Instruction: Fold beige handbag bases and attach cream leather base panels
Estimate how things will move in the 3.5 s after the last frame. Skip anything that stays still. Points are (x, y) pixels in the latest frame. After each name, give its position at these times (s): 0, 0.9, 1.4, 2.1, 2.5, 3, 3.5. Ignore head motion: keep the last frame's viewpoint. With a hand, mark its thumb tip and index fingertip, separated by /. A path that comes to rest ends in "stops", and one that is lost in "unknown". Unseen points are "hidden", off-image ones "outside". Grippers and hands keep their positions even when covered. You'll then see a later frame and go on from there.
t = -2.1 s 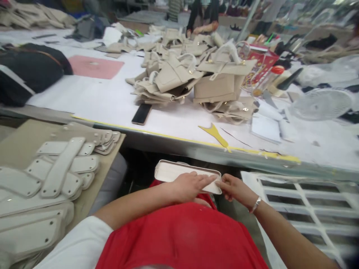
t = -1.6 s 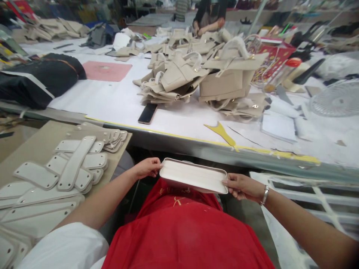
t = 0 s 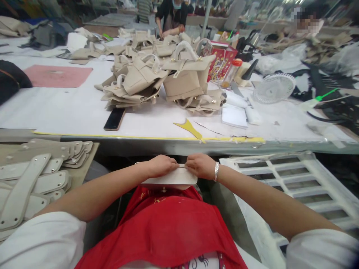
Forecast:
beige handbag with white-lined base: (168, 176) (163, 173) (165, 173) (161, 176) (162, 174) stops
left hand: (173, 169)/(178, 169) (143, 167)/(153, 165) (137, 167)/(144, 164) (167, 186)/(169, 187) (167, 186)/(170, 186) (168, 186)/(169, 184) (167, 181)/(165, 184)
right hand: (186, 167)/(189, 169) (157, 166)/(162, 162) (159, 166)/(163, 161) (188, 186)/(187, 184) (188, 187)/(188, 187) (186, 182)/(186, 184) (186, 181)/(191, 194)

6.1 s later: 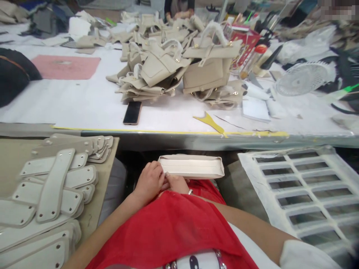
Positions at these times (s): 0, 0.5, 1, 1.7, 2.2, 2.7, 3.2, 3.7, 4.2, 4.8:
beige handbag with white-lined base: (191, 167) (194, 172) (193, 170) (203, 172) (200, 173) (201, 175) (200, 175) (196, 173) stops
yellow Y-shaped plastic tool: (209, 120) (209, 120) (207, 119) (229, 167) (226, 168) (227, 171) (223, 168) (204, 157) (237, 179) (227, 180)
left hand: (163, 173)/(162, 176) (195, 183)/(194, 162) (220, 186)/(217, 164) (230, 154)/(224, 164) (227, 150)/(223, 158) (223, 159)/(215, 166) (213, 159)/(207, 166) (191, 159)/(185, 149) (226, 188)/(221, 161) (219, 180)/(228, 158)
right hand: (164, 185)/(164, 178) (216, 141)/(212, 149) (211, 123)/(211, 123) (233, 158)/(236, 162) (221, 156)/(223, 160) (219, 159)/(221, 161) (211, 157)/(213, 159) (194, 151)/(196, 151) (235, 168)/(236, 170) (230, 167)/(230, 172)

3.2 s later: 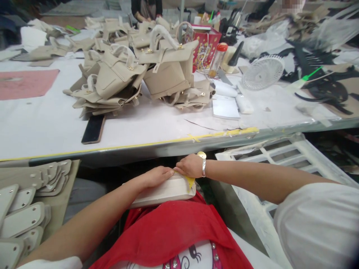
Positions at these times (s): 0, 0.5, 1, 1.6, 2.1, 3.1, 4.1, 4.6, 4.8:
beige handbag with white-lined base: (163, 191) (159, 190) (156, 189) (154, 190) (151, 192) (151, 194) (157, 189) (159, 187) (159, 187)
yellow Y-shaped plastic tool: (190, 178) (169, 169) (205, 188) (195, 191) (189, 188) (170, 171) (136, 176) (137, 180) (139, 181)
left hand: (175, 171)/(173, 178) (150, 175)/(148, 162) (191, 202)/(187, 170) (185, 194)/(189, 168) (181, 199)/(187, 171) (162, 202)/(160, 179) unknown
right hand: (174, 169)/(181, 169) (152, 167)/(160, 163) (199, 178)/(203, 178) (193, 178)/(197, 181) (190, 176)/(191, 177) (169, 161)/(167, 172) (111, 177)/(125, 173) (111, 181)/(126, 177) (113, 182)/(127, 177)

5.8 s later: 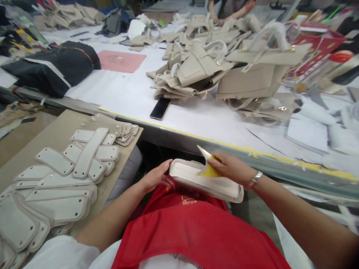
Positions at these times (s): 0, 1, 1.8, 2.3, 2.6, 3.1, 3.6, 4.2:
yellow Y-shaped plastic tool: (210, 166) (171, 191) (172, 190) (170, 186) (201, 163) (230, 138) stops
left hand: (170, 163)/(172, 159) (163, 159)/(179, 159) (181, 158)/(182, 159) (193, 161)/(187, 160) (172, 154)/(180, 155) (180, 168)/(182, 162) (179, 166)/(181, 160) (185, 189)/(193, 168)
right hand: (208, 161)/(212, 166) (175, 186)/(173, 191) (179, 183)/(177, 188) (175, 182)/(172, 186) (212, 165)/(208, 172) (247, 170)/(242, 172) (243, 184)/(235, 177) (232, 212)/(228, 182)

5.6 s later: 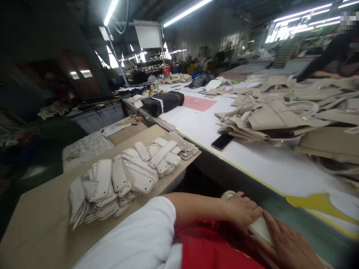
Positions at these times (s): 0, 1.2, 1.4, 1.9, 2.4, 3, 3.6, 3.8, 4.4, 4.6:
beige handbag with white-lined base: (257, 226) (279, 239) (286, 237) hidden hidden hidden hidden hidden hidden hidden
cream leather base panel with studs: (163, 153) (220, 216) (244, 242) (264, 228) (265, 231) (267, 233) (267, 234) (267, 234) (273, 236) (272, 234)
right hand: (258, 238)/(264, 216) (341, 268)/(339, 246) outside outside outside outside outside outside outside outside

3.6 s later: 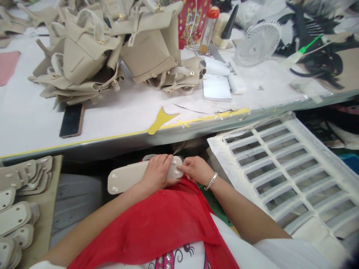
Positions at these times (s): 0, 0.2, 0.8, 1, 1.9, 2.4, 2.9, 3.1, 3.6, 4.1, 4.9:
beige handbag with white-lined base: hidden hidden hidden hidden hidden hidden hidden hidden hidden (130, 159) (136, 162)
cream leather base panel with studs: (145, 175) (145, 175) (142, 175) (139, 176) (139, 175) (134, 178) (132, 178) (131, 177) (132, 175) (135, 172) (141, 174)
left hand: (177, 179)/(173, 158) (178, 179)/(173, 156) (103, 183)/(103, 188) (102, 181)/(103, 187) (106, 180)/(104, 187) (107, 182)/(103, 188) (105, 181)/(102, 187) (104, 181)/(102, 187) (103, 176)/(102, 186) (106, 176)/(105, 173) (141, 191)/(135, 163)
right hand: (177, 167)/(185, 173) (177, 167)/(185, 173) (171, 167)/(181, 174) (171, 167)/(180, 175) (168, 168)/(179, 175) (149, 172)/(157, 163) (116, 192)/(113, 171) (114, 192)/(113, 171) (115, 190)/(113, 169) (141, 182)/(139, 162) (147, 188)/(142, 161)

